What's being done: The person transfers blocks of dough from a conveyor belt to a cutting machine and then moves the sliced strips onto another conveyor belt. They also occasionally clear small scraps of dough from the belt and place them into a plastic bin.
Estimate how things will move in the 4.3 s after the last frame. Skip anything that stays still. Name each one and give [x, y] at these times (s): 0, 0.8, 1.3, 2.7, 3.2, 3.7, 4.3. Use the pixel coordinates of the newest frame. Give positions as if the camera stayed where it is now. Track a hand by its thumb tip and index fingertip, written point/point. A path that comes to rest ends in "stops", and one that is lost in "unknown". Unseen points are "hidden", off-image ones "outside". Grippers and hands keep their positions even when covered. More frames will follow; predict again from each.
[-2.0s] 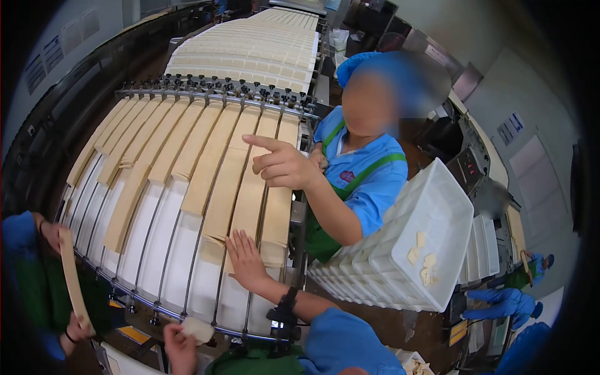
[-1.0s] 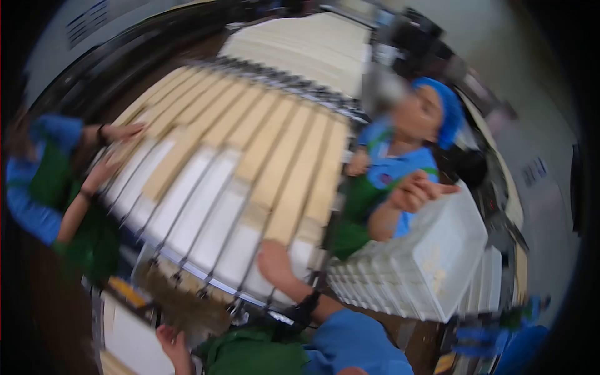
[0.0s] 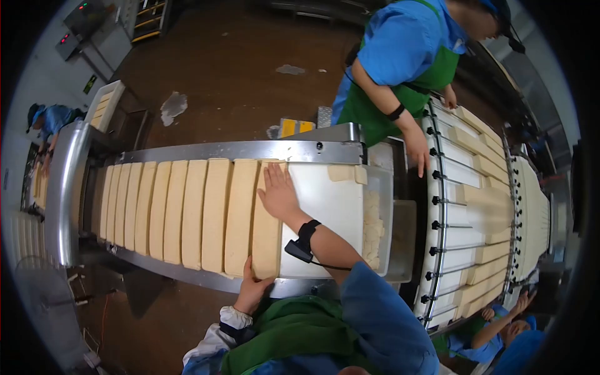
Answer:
long dough block: [267, 228] [342, 236] [462, 240] [486, 237] stops
long dough block: [215, 216] [215, 216] [215, 216] [215, 216] [215, 216] [252, 227] [284, 223]
left hand: [274, 277]/[251, 257] [299, 266]/[290, 239] [442, 253]/[448, 228] [429, 254]/[430, 243] [270, 284]/[250, 273] [260, 278]/[237, 258] [271, 272]/[255, 248]
right hand: [260, 189]/[268, 169] [357, 219]/[356, 207] [467, 244]/[472, 229] [448, 240]/[456, 234] [407, 233]/[414, 219] [243, 187]/[250, 165] [289, 180]/[299, 170]

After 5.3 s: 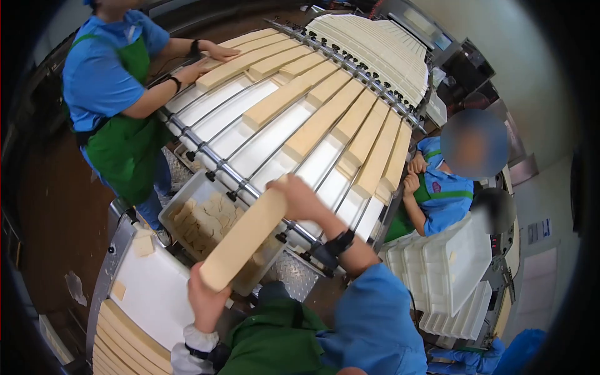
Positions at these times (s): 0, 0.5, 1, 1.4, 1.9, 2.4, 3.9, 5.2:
long dough block: [244, 239] [317, 171] [315, 170] [323, 157] [329, 151] stops
long dough block: [135, 348] [135, 348] [135, 348] [135, 348] [135, 348] [150, 335] [227, 178] [302, 110]
small dough scrap: hidden hidden [285, 197] [253, 221] hidden hidden hidden hidden
left hand: [225, 285]/[204, 265] [296, 205]/[280, 188] [291, 197]/[281, 193] [247, 235]/[234, 234] [188, 354]/[177, 359] [181, 362]/[167, 362] [210, 221]/[187, 202] [206, 196]/[194, 187]
right hand: [278, 211]/[266, 188] [318, 162]/[327, 142] [327, 207]/[331, 191] [291, 191]/[304, 160] [192, 281]/[175, 266] [116, 328]/[104, 315] [263, 159]/[249, 135] [388, 197]/[390, 187]

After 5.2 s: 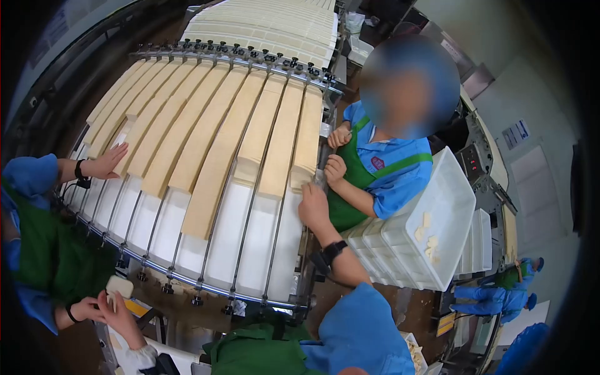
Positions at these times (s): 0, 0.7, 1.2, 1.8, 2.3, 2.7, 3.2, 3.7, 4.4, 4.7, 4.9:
long dough block: outside outside outside outside [162, 374] [198, 317] [222, 250] [230, 225] [233, 194] stops
small dough scrap: hidden hidden hidden hidden hidden hidden hidden [214, 272] [166, 312] hidden hidden
left hand: [114, 293]/[104, 288] outside outside outside outside [206, 363]/[177, 346] [216, 305]/[195, 295] [221, 274]/[212, 272] [173, 326]/[161, 324] outside outside
right hand: [305, 200]/[303, 187] [159, 373]/[147, 371] outside [130, 374]/[119, 363] [157, 357]/[143, 351] [217, 279]/[195, 263] [216, 184]/[240, 176] [235, 166]/[256, 151] [215, 252]/[206, 220] [165, 329]/[144, 319] outside

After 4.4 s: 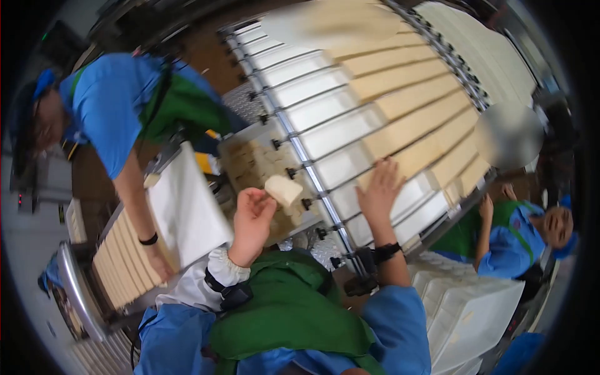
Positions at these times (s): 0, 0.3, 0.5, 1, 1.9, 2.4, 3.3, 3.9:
long dough block: [139, 248] [139, 248] [139, 248] [153, 245] [184, 232] [374, 267] [405, 236] [433, 214]
left hand: [274, 206]/[264, 195] [189, 250]/[176, 243] [174, 275]/[161, 273] [167, 277]/[157, 270] [173, 263]/[162, 247] [332, 308]/[335, 275] [374, 283]/[373, 253] [403, 241]/[402, 232]
right hand: [358, 187]/[381, 159] [261, 202]/[256, 177] [163, 250]/[150, 236] [134, 225]/[129, 209] [197, 217]/[189, 203] [414, 259]/[413, 231] [464, 186]/[466, 183] [457, 178]/[474, 178]

